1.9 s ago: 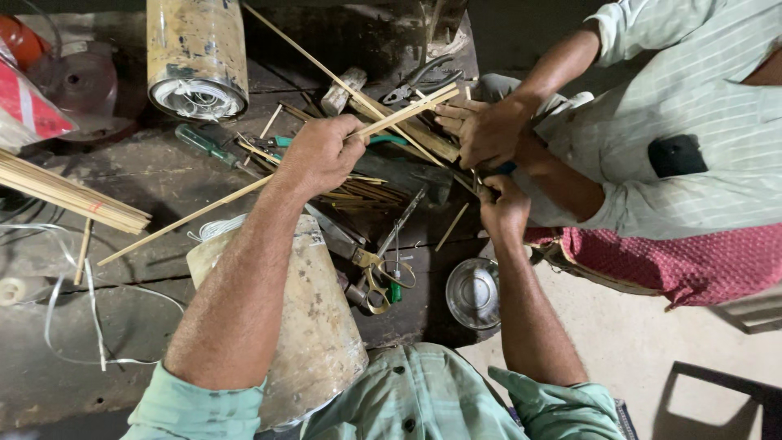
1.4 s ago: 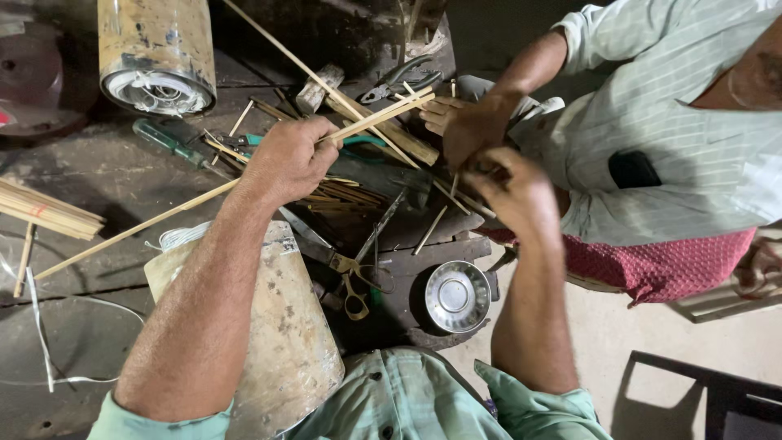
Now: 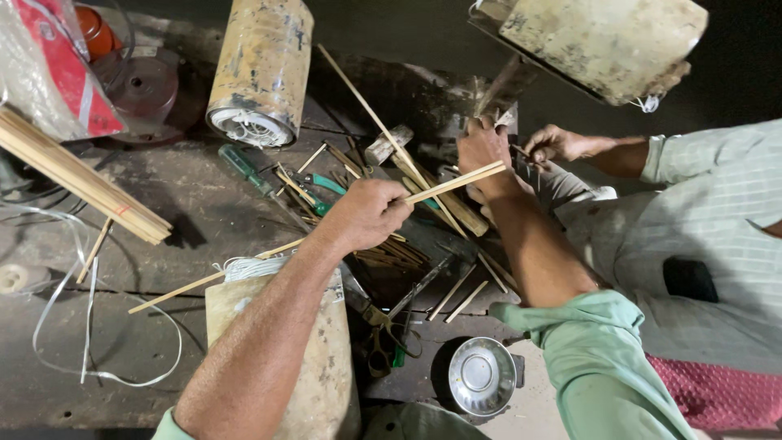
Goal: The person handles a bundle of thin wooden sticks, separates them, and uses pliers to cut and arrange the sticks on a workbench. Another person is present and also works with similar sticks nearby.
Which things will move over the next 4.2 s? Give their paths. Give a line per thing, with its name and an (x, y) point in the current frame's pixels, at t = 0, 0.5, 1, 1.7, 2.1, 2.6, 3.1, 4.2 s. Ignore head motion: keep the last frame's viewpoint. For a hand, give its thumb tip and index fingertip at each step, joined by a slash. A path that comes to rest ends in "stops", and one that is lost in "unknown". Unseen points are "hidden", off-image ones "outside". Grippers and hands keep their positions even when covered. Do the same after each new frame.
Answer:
long thin wooden stick: (318, 236) (338, 236) (331, 247) (307, 254) (315, 251) (306, 250) (314, 249) (283, 193)
dark metal pliers: (486, 153) (477, 227) (458, 254) (427, 267) (421, 262) (423, 252) (420, 252) (448, 300)
left hand: (409, 206)/(407, 210) (410, 204)/(403, 200) (411, 212)/(405, 211) (404, 221)/(401, 221) (404, 218)/(399, 218) (403, 228)/(400, 227) (417, 234)/(408, 209) (430, 179)/(416, 174)
right hand: (463, 147)/(467, 139) (477, 235)/(466, 207) (439, 268)/(444, 242) (403, 273)/(408, 273) (399, 300)/(398, 255) (401, 279)/(404, 252) (400, 267)/(410, 271) (436, 324)/(444, 317)

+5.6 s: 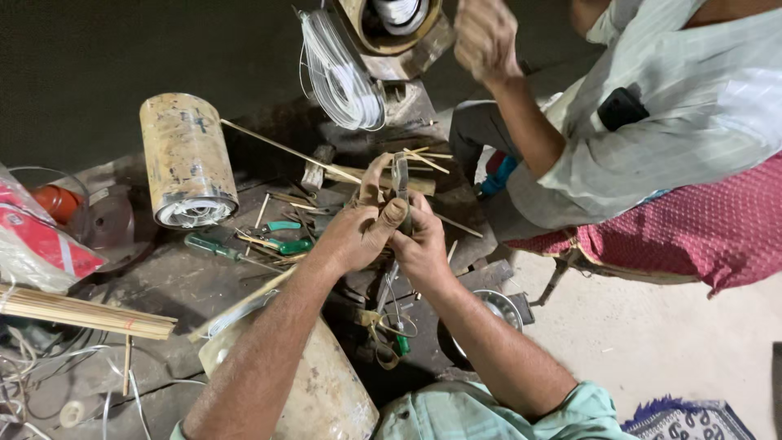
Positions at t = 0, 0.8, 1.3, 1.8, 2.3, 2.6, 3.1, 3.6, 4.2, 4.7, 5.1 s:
long thin wooden stick: (269, 286) (281, 278) (274, 283) (281, 270) (261, 259) (255, 259) (254, 254) (251, 254) (260, 256) (275, 259) (272, 263)
dark metal pliers: (401, 196) (454, 223) (437, 275) (425, 198) (382, 173) (390, 170) (384, 163) (377, 164) (381, 165) (408, 171) (431, 217)
short wooden stick: (451, 252) (451, 252) (425, 230) (395, 204) (340, 184) (350, 184) (343, 171) (331, 166) (335, 171) (360, 184) (419, 236)
left hand: (398, 207)/(393, 197) (344, 238)/(347, 239) (342, 237)/(344, 238) (350, 222)/(349, 218) (319, 199)/(319, 196) (313, 198)/(315, 196) (309, 194)/(312, 193) (300, 200)/(313, 191) (307, 211)/(315, 200) (330, 216)/(329, 200) (329, 217)/(321, 209)
right hand: (377, 227)/(377, 208) (444, 242)/(450, 231) (455, 274)/(449, 270) (400, 205)/(395, 201) (346, 184)/(344, 186) (355, 182)/(354, 182) (350, 172)/(348, 168) (343, 166)/(338, 167) (347, 166)/(346, 170) (374, 179)/(376, 182) (427, 241)/(430, 240)

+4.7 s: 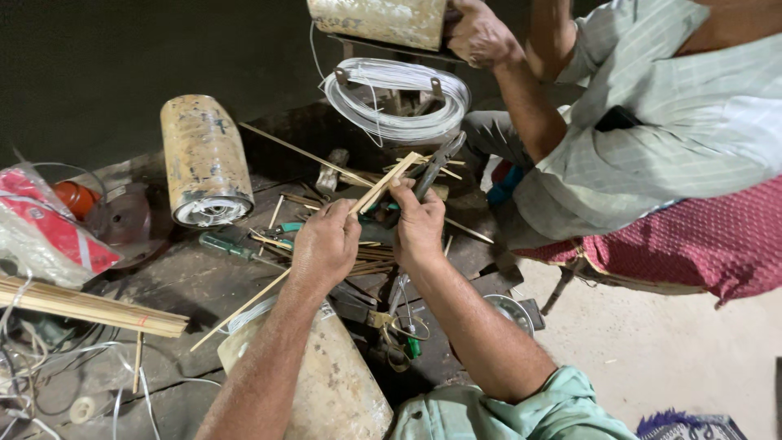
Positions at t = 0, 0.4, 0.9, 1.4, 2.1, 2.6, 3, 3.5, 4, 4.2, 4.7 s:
long thin wooden stick: (303, 257) (300, 260) (307, 252) (299, 251) (292, 257) (291, 260) (286, 258) (283, 279) (301, 239) (275, 225) (331, 184)
dark metal pliers: (430, 175) (446, 222) (396, 237) (375, 225) (368, 228) (369, 232) (371, 233) (376, 238) (388, 230) (392, 235) (432, 235)
short wooden stick: (385, 186) (436, 240) hidden hidden hidden (438, 262) stops
left hand: (353, 217)/(351, 202) (351, 218)/(344, 210) (351, 210)/(349, 208) (349, 212)/(349, 208) (344, 215)/(341, 214) (346, 219)/(343, 219) (347, 221)/(343, 220) (347, 227)/(344, 225) (364, 210)/(353, 197) (381, 198)/(377, 196) (411, 172)/(407, 174)
right hand: (397, 182)/(398, 185) (442, 245)/(445, 244) (394, 270)/(392, 258) (373, 260)/(376, 249) (367, 256)/(366, 242) (361, 255)/(379, 258) (363, 258)/(379, 264) (363, 263)/(382, 259) (375, 252)/(393, 260) (372, 252)/(385, 250) (418, 267)/(431, 269)

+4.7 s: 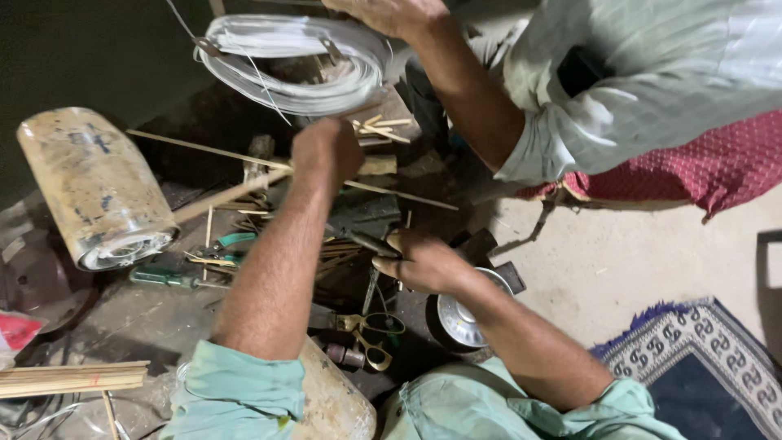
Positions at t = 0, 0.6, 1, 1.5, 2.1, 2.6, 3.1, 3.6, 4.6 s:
long thin wooden stick: (257, 185) (289, 205) (321, 183) (328, 171) (329, 228) (287, 260) (260, 250) (262, 253) (278, 251)
dark metal pliers: (373, 244) (452, 216) (457, 226) (450, 234) (440, 241) stops
short wooden stick: (390, 265) (390, 265) hidden hidden hidden hidden (392, 236) (357, 217) (368, 214)
short wooden stick: (407, 226) (407, 226) (407, 226) (407, 226) (407, 226) (369, 221) (339, 206) (350, 208) (361, 202)
left hand: (348, 147)/(345, 150) (381, 236)/(396, 224) (397, 275)/(393, 277) (403, 276)/(401, 277) (407, 261)/(411, 254) (374, 238)/(367, 220) (350, 223)/(346, 202) (356, 223)/(348, 195) (371, 220)/(342, 159)
right hand: (376, 263)/(394, 258) (451, 235)/(465, 240) (450, 241)/(464, 246) (443, 248)/(459, 235) (429, 278)/(431, 255) (408, 271)/(399, 264) (398, 227)/(390, 222) (363, 204)/(355, 193) (367, 190)/(365, 183)

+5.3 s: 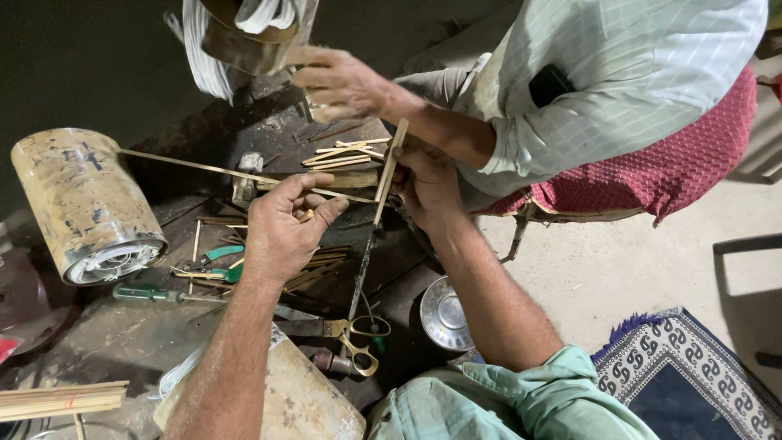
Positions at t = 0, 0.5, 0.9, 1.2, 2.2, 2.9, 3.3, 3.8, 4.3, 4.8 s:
long thin wooden stick: (271, 240) (268, 238) (248, 224) (248, 223) (246, 229) (255, 249) (298, 240) (274, 242) (255, 249) (252, 247)
short wooden stick: (390, 174) (391, 171) (410, 158) (412, 160) (410, 180) (395, 228) (400, 237) (387, 242) (346, 224) (339, 222)
short wooden stick: (389, 164) (390, 161) (411, 147) (412, 148) (410, 170) (391, 219) (396, 228) (383, 234) (340, 216) (332, 213)
left hand: (343, 204)/(331, 182) (339, 204)/(331, 186) (299, 188)/(289, 176) (299, 189)/(289, 175) (299, 190)/(291, 181) (344, 231)/(336, 190) (384, 237)/(391, 214) (337, 210)/(337, 203) (335, 214)/(332, 186) (329, 209)/(327, 184)
right hand: (399, 151)/(398, 149) (399, 148)/(397, 151) (421, 136)/(422, 127) (421, 139)/(419, 132) (417, 162)/(417, 159) (395, 207)/(391, 204) (401, 216)/(396, 210) (386, 224)/(385, 219) (346, 204)/(339, 199) (338, 199)/(334, 195)

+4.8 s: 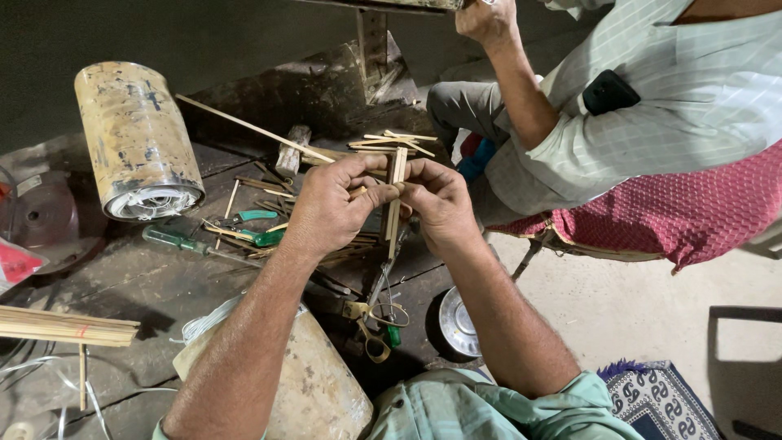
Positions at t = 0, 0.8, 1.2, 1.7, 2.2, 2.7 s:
long thin wooden stick: (312, 213) (316, 207) (266, 115) (267, 111) (281, 127) (269, 150)
short wooden stick: (397, 205) (408, 226) (473, 182) (448, 141) (420, 139) (422, 143)
left hand: (393, 190)/(395, 166) (390, 185)/(388, 177) (364, 136)/(370, 123) (353, 123)/(363, 121) (351, 140)/(353, 123) (349, 155)/(341, 137)
right hand: (400, 183)/(396, 178) (413, 211)/(407, 202) (472, 183)/(468, 179) (433, 161)/(442, 130) (415, 149)/(416, 135) (416, 161)/(415, 135)

